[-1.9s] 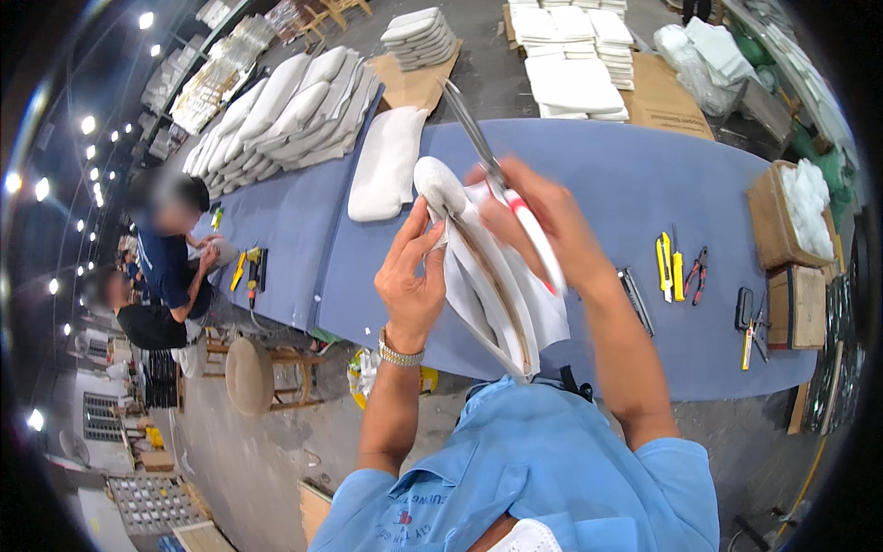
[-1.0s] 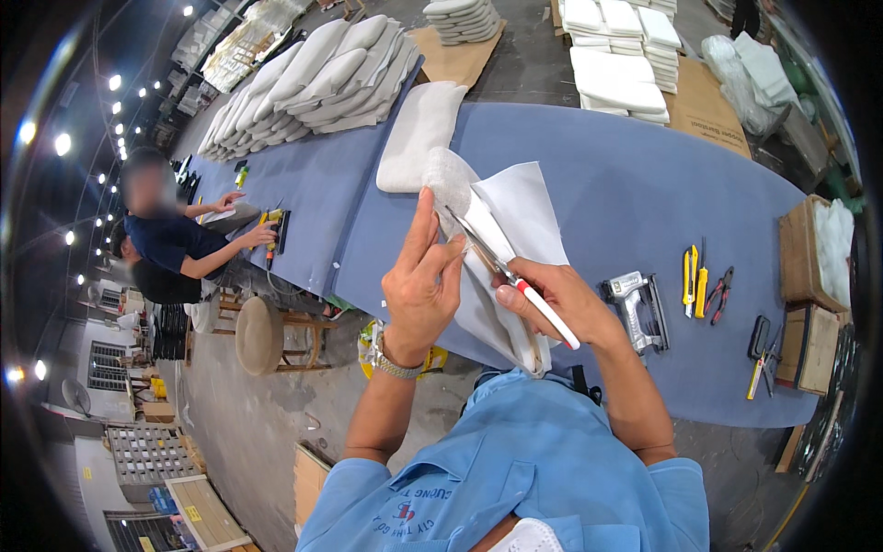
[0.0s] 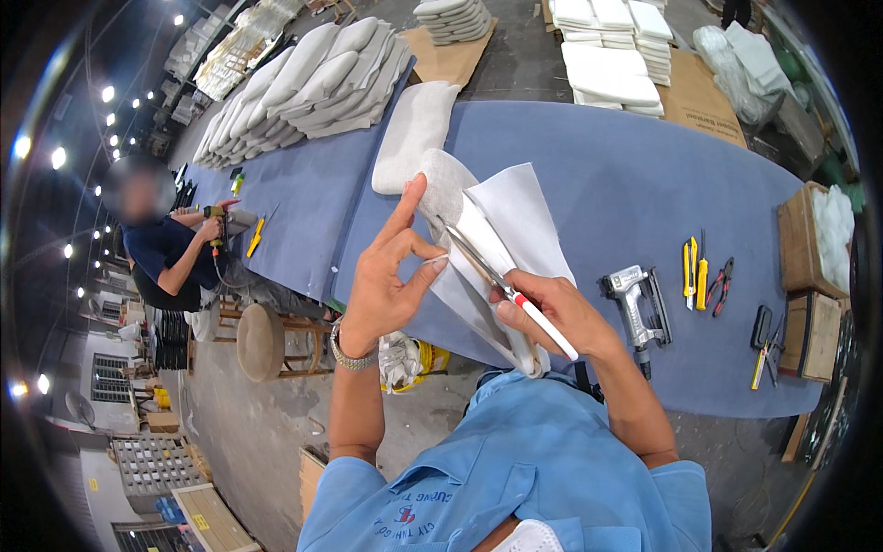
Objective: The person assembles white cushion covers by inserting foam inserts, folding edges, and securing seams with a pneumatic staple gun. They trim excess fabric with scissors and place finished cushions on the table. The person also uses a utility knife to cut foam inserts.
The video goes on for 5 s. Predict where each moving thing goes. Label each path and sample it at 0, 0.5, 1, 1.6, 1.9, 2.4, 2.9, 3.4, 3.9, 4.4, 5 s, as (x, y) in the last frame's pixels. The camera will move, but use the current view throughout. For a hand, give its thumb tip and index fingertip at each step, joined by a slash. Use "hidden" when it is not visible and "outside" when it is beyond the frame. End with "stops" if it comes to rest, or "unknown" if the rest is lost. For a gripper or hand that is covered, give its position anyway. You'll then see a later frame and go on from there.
curved cushion with loose grey fabric cover: (490, 262) (493, 263) (494, 264) (503, 264) (503, 263) (518, 258) (517, 253) (532, 259) (509, 261) (496, 269) (494, 268)
red and white scissors: (510, 293) (512, 288) (512, 293) (535, 294) (529, 295) (545, 292) (558, 282) (579, 288) (535, 294) (525, 292) (526, 292)
left hand: (442, 263)/(436, 260) (446, 264)/(440, 262) (443, 266)/(438, 261) (456, 264)/(450, 263) (455, 251)/(460, 235) (480, 155)/(491, 160) (483, 243)/(489, 150) (485, 223)/(498, 201) (447, 232)/(449, 224) (438, 258)/(437, 254) (438, 262)/(439, 259)
right hand: (492, 310)/(500, 308) (489, 309)/(500, 300) (482, 315)/(497, 300) (505, 311)/(509, 301) (496, 315)/(504, 300) (512, 310)/(533, 290) (523, 310)/(527, 284) (541, 308)/(542, 289) (508, 307)/(501, 317) (496, 318)/(501, 309) (493, 320)/(500, 305)

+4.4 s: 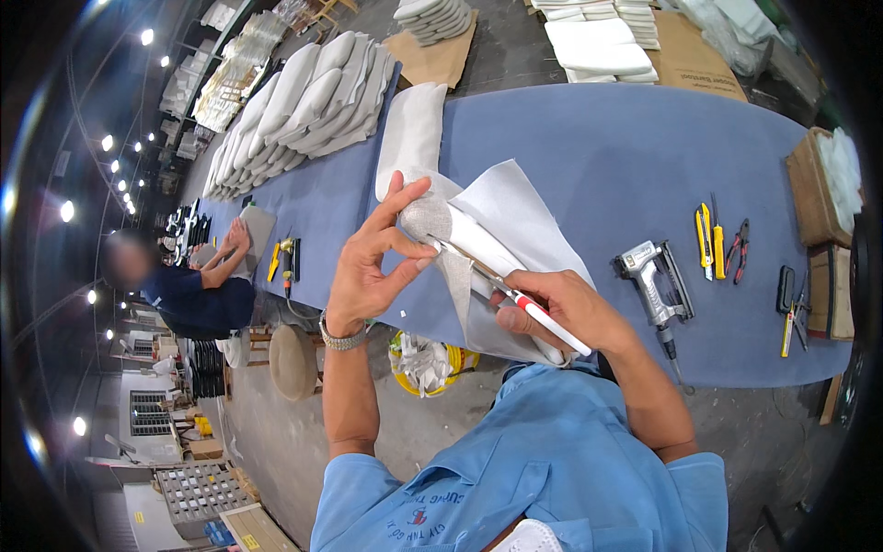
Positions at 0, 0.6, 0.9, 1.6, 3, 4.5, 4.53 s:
curved cushion with loose grey fabric cover: (490, 269) (490, 268) (488, 267) (488, 266) (513, 240) (538, 255) (542, 261)
red and white scissors: (510, 293) (513, 292) (509, 296) (518, 303) (548, 283) (731, 297) (731, 297)
left hand: (432, 265)/(429, 262) (433, 269)/(432, 266) (429, 270)/(425, 269) (426, 243)/(423, 242) (485, 196)/(472, 192) (498, 150)/(492, 148) (499, 157)/(492, 155)
right hand: (494, 318)/(504, 307) (493, 320)/(503, 304) (490, 323)/(499, 306) (498, 328)/(512, 295) (518, 305)/(541, 272) (632, 297)/(649, 268) (613, 304)/(630, 273)

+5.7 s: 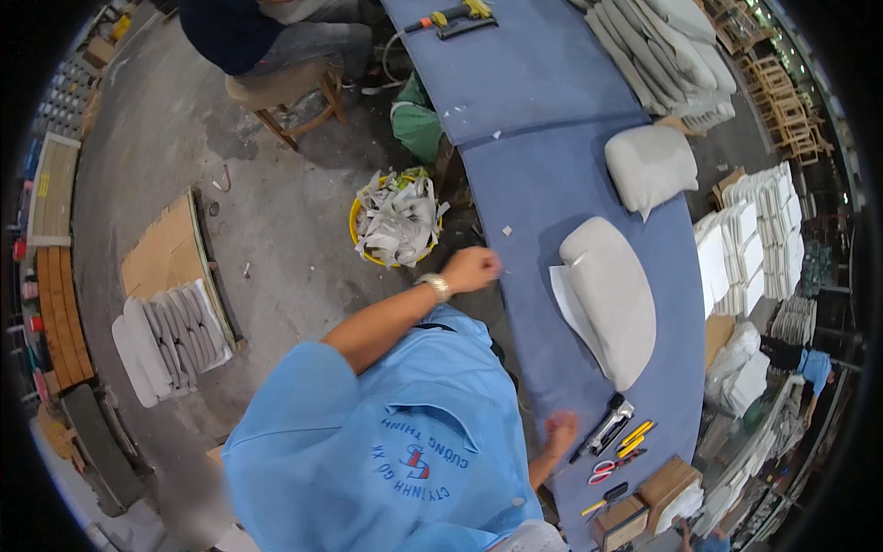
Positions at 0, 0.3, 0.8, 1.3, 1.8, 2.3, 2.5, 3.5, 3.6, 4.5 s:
curved cushion with loose grey fabric cover: (607, 301) (607, 301) (609, 309) (637, 359) (655, 370) (644, 368) (647, 363) (658, 353) (665, 362) (642, 367)
left hand: (496, 270)/(495, 270) (389, 229)/(385, 216) (559, 225)/(549, 222) (582, 282)/(560, 258) (565, 350)/(570, 362) (571, 402)/(573, 375) (575, 397)/(584, 371) (548, 381)/(561, 360) (546, 378)/(555, 355) (563, 398)/(577, 377)
right hand: (568, 412)/(569, 409) (492, 413)/(491, 411) (495, 435)/(495, 431) (616, 425)/(615, 418) (618, 392)/(621, 385) (594, 390)/(596, 387) (592, 387)/(596, 384) (572, 375)/(572, 376) (569, 376)/(570, 378) (613, 421)/(622, 415)

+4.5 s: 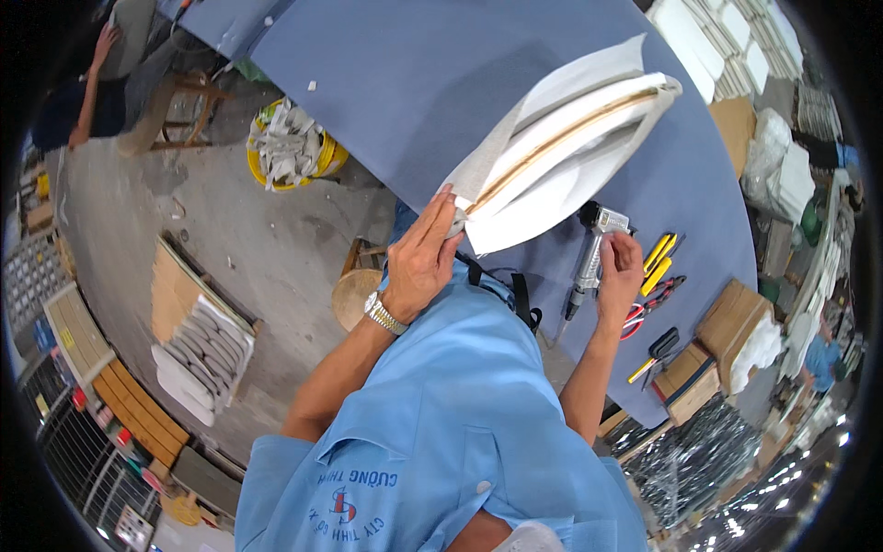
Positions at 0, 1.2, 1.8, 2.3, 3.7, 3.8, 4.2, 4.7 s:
curved cushion with loose grey fabric cover: (559, 142) (555, 154) (558, 153) (556, 137) (554, 143) (561, 147) (563, 171) (559, 164)
silver pneumatic staple gun: (597, 248) (523, 267) (510, 268) (508, 255) (591, 267) (592, 264) (585, 272) (585, 272)
left hand: (457, 233)/(451, 195) (461, 238)/(467, 199) (453, 242)/(460, 202) (447, 230)/(440, 182) (458, 229)/(435, 183) (460, 234)/(438, 187) (466, 251)/(453, 202) unknown
right hand: (595, 247)/(609, 234) (507, 282)/(514, 252) (498, 289)/(501, 252) (492, 272)/(495, 241) (580, 278)/(599, 265) (591, 272)/(608, 258) (641, 134)/(679, 133) (673, 141)/(677, 139)

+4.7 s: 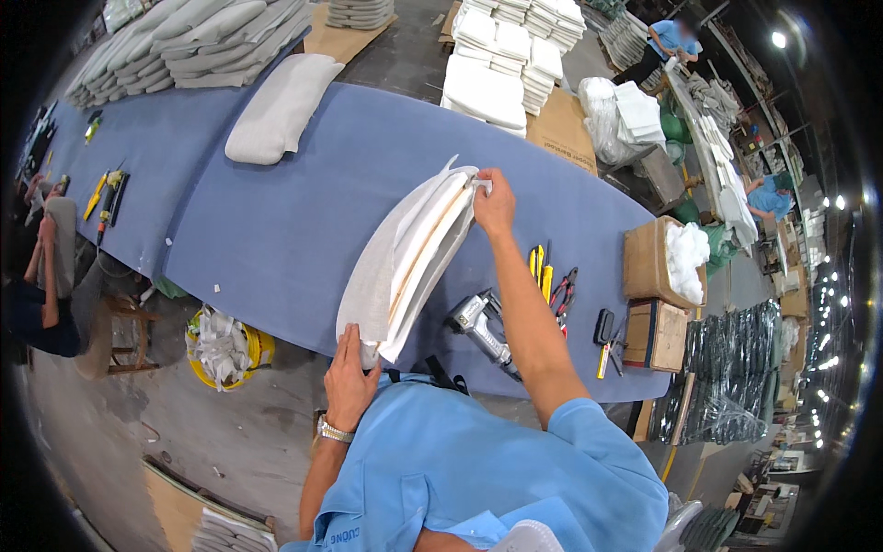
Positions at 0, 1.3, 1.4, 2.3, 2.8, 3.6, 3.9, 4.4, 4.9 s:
curved cushion with loose grey fabric cover: (411, 262) (413, 262) (412, 263) (399, 342) (396, 327) (402, 325) (401, 329) (405, 333) (406, 315)
silver pneumatic staple gun: (483, 326) (483, 326) (483, 326) (483, 326) (483, 326) (483, 326) (483, 326) (486, 320) (505, 315)
right hand: (479, 183)/(482, 179) (481, 183)/(481, 199) (483, 186)/(480, 201) (475, 301)/(480, 312) (460, 290)/(463, 299) (459, 293)/(456, 302) (465, 301)/(463, 301) (473, 338)/(495, 307) (479, 340)/(490, 306)

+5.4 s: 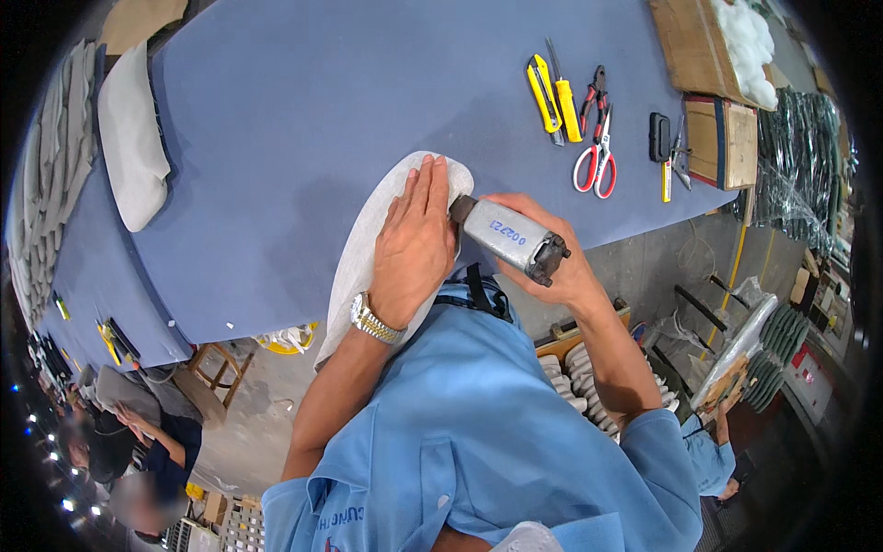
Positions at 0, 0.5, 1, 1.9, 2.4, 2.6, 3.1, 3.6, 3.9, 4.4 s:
curved cushion with loose grey fabric cover: (379, 255) (372, 254) (379, 251) (385, 302) (248, 274) (229, 313) (274, 351) (268, 312) (239, 305) (223, 288)
red and white scissors: (599, 156) (599, 156) (599, 156) (599, 156) (586, 148) (578, 170) (524, 203) (392, 367) (327, 346) (295, 340)
silver pneumatic staple gun: (509, 236) (518, 254) (510, 236) (558, 234) (533, 254) stops
left hand: (443, 223)/(437, 159) (435, 223)/(419, 166) (436, 226)/(425, 169) (440, 172)/(417, 195) (44, 319)/(91, 292) (58, 356)/(98, 314) (258, 397)/(176, 313) (164, 322)/(158, 298) (148, 314)/(144, 292) (146, 298)/(142, 282)
right hand: (499, 256)/(487, 201) (489, 268)/(486, 208) (493, 270)/(482, 206) (498, 214)/(502, 181) (578, 156)/(596, 137) (577, 169)/(578, 153) (474, 241)/(461, 156) (389, 370)/(358, 295) (335, 355)/(305, 285) (300, 350)/(272, 282)

